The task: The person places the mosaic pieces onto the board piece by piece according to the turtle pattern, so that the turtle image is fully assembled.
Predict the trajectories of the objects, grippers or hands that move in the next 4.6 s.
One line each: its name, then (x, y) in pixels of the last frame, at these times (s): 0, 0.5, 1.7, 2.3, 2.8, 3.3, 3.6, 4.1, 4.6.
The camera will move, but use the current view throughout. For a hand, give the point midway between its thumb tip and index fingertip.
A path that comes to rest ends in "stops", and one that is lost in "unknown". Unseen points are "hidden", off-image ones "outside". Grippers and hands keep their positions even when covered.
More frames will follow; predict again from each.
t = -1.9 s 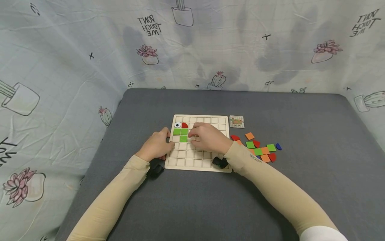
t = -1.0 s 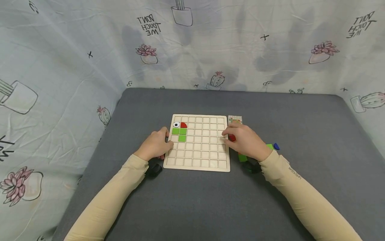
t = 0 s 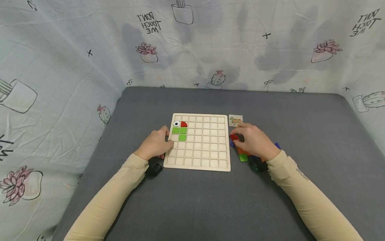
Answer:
red quarter-circle tile: (234, 137) (235, 138) (236, 134) (237, 134) (230, 134) (195, 140) (184, 142) (182, 145) (182, 145)
right hand: (232, 139) (232, 141) (232, 136) (233, 135) (224, 136) (191, 144) (181, 146) stops

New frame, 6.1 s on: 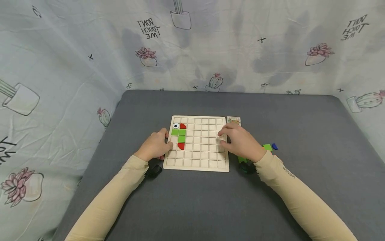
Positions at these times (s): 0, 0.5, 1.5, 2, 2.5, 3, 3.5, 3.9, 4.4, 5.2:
orange square tile: (246, 136) (246, 136) (246, 135) (238, 131) (208, 135) (193, 137) (189, 139) stops
right hand: (219, 140) (239, 135) (241, 138) (233, 134) (205, 138) (189, 140) (189, 142) (194, 141) (218, 140) (232, 146)

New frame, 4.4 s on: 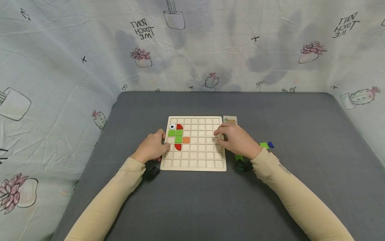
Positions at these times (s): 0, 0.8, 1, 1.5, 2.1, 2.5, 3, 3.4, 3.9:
orange square tile: (234, 145) (234, 145) (234, 144) (233, 143) (212, 142) (194, 144) (186, 145) stops
right hand: (214, 139) (228, 145) (228, 147) (228, 146) (207, 146) (189, 147) (182, 148) (186, 149) (193, 147)

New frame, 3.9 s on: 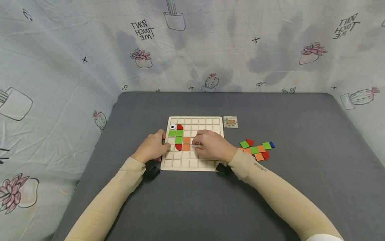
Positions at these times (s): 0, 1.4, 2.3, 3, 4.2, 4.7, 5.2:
orange square tile: (240, 151) (240, 151) (239, 151) (221, 143) (196, 138) stops
right hand: (193, 148) (231, 152) (236, 152) (215, 148) (191, 142) (194, 144) (200, 144)

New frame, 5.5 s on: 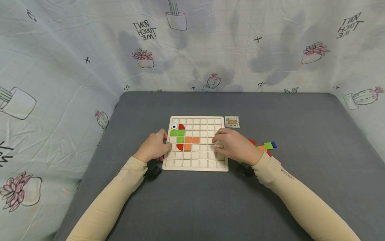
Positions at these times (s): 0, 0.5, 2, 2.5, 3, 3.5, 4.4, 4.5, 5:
green square tile: (239, 160) (239, 160) (232, 153) (209, 145) (197, 145) stops
right hand: (213, 147) (231, 152) (227, 156) (205, 149) (193, 149) (194, 150) (205, 151) (208, 151) (226, 149)

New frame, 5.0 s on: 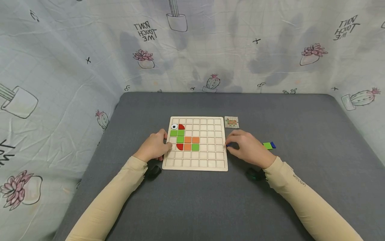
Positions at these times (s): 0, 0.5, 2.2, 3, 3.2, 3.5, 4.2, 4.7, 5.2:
green square tile: (246, 144) (245, 144) (245, 144) (216, 141) (210, 140) (207, 139) (204, 139) stops
right hand: (226, 148) (240, 145) (240, 147) (212, 144) (207, 143) (203, 142) (200, 142) (202, 144) (206, 144)

